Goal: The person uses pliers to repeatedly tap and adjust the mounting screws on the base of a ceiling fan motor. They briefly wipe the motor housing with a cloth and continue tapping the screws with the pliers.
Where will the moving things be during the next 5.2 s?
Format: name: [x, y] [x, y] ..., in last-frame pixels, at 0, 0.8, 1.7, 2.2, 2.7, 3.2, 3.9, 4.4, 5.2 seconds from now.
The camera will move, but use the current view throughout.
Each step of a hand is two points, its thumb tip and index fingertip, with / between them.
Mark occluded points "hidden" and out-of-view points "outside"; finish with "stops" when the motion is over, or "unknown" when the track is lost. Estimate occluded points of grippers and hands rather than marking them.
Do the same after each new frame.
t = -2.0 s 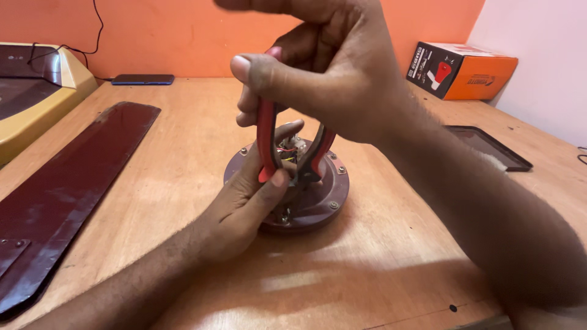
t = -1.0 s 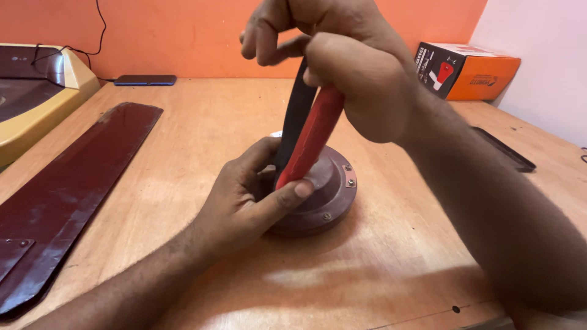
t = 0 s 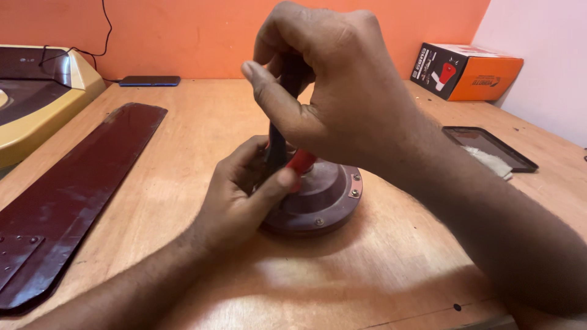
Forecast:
red and black pliers: [289, 153] [296, 159] [316, 152] [317, 147] [300, 160] [298, 161] [317, 153] [316, 154] [336, 140]
round maroon ceiling fan motor: [304, 188] [292, 185] [297, 188] [292, 188] [290, 188] [291, 187] [279, 184] stops
left hand: [291, 173]/[298, 149] [280, 200]/[309, 154] [288, 186]/[314, 155] [299, 182]/[314, 155] [308, 183]/[311, 156] [316, 187]/[321, 153] [320, 189]/[339, 154] [327, 188]/[337, 155] [330, 194]/[330, 151]
right hand: [249, 68]/[267, 65] [254, 78]/[242, 49] [351, 114]/[291, 54] [342, 66]/[279, 49] [281, 84]/[262, 37] [253, 79]/[259, 79] [288, 73]/[259, 42] [275, 90]/[278, 68] [347, 90]/[293, 46]

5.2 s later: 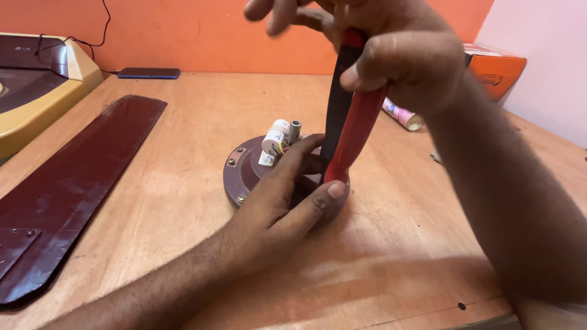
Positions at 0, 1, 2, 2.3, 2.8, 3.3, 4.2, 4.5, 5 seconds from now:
red and black pliers: [347, 131] [337, 135] [344, 136] [342, 137] [347, 136] [344, 137] [367, 124] [339, 128] [338, 132]
left hand: [337, 188]/[336, 144] [340, 190]/[325, 142] [294, 249]/[311, 166] [295, 245]/[312, 166] [295, 245]/[310, 169] [294, 244]/[306, 169] [293, 242]/[308, 171] [295, 240]/[307, 166] [294, 241]/[315, 166]
right hand: [360, 79]/[306, 30] [302, 58]/[337, 58] [322, 89]/[312, 77] [308, 81]/[303, 69] [292, 75]/[311, 66] [317, 49]/[303, 35] [367, 60]/[325, 18] [315, 24]/[299, 20] [315, 35]/[287, 33]

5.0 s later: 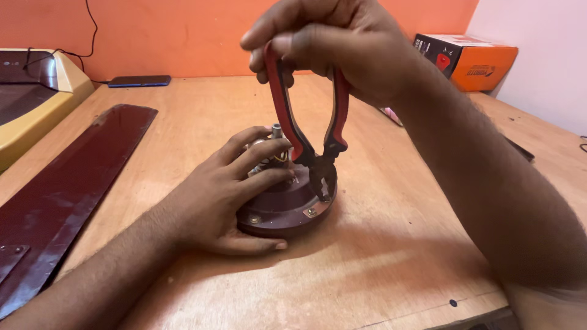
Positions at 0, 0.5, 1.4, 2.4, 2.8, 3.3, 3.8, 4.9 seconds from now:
red and black pliers: [314, 136] [312, 146] [320, 130] [309, 153] [301, 158] [292, 163] [320, 130] [316, 138]
right hand: [282, 41]/[255, 41] [262, 70]/[247, 37] [273, 43]/[309, 39] [226, 114]/[253, 76] [221, 132]/[247, 102] [201, 140]/[232, 91] [261, 37]/[297, 40] [266, 39]/[294, 33]

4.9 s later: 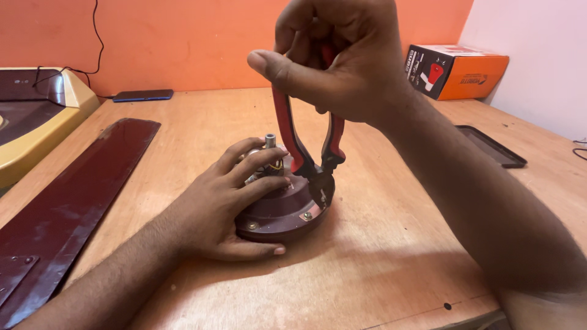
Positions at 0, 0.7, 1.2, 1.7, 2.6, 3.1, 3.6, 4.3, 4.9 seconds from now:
red and black pliers: [314, 148] [310, 153] [320, 153] [322, 146] [321, 147] [323, 148] [330, 142] [321, 149] [318, 156]
left hand: [278, 252]/[288, 181] [279, 254]/[286, 181] [278, 254]/[290, 181] [278, 253]/[288, 182] [277, 253]/[289, 180] [277, 256]/[290, 183] [262, 253]/[285, 185] [302, 243]/[288, 143] [311, 214]/[319, 173]
right hand: [264, 57]/[290, 51] [254, 89]/[257, 81] [280, 98]/[266, 75] [288, 67]/[288, 49] [280, 77]/[286, 65] [309, 77]/[298, 56] [349, 71]/[315, 34] [322, 74]/[291, 27] [315, 98]/[272, 66]

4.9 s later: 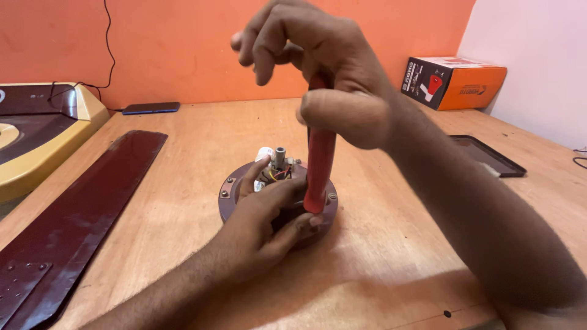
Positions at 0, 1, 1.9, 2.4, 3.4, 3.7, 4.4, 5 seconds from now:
red and black pliers: [318, 165] [304, 157] [298, 163] [300, 169] [304, 159] [307, 160] stops
left hand: [313, 221]/[320, 181] [312, 222]/[308, 177] [300, 220]/[304, 175] [299, 218]/[307, 175] [301, 232]/[309, 183] [295, 238]/[307, 181] [281, 236]/[287, 165] [284, 243]/[294, 179]
right hand: [315, 111]/[274, 81] [313, 120]/[264, 78] [272, 130]/[263, 85] [241, 96]/[252, 70] [293, 56]/[242, 66] [269, 67]/[259, 50] [279, 108]/[280, 75] [280, 105]/[285, 69]

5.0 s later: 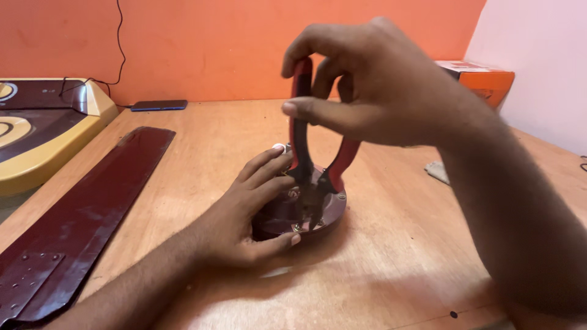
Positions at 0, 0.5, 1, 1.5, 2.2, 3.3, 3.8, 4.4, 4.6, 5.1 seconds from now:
red and black pliers: [317, 165] [313, 167] [316, 165] [315, 167] [317, 166] [297, 180] [314, 176] [310, 161] [316, 162] [305, 176]
left hand: [290, 243]/[301, 182] [296, 243]/[301, 186] [303, 245]/[312, 181] [301, 245]/[309, 179] [297, 228]/[304, 176] [292, 230]/[308, 180] [304, 249]/[318, 199] [310, 241]/[313, 206] stops
right hand: [291, 110]/[298, 77] [284, 118]/[292, 83] [289, 115]/[292, 80] [292, 117]/[298, 81] [297, 116]/[302, 81] [273, 114]/[278, 86] [316, 142]/[313, 106] [306, 98]/[269, 75] [316, 88]/[304, 75] [249, 103]/[262, 89]

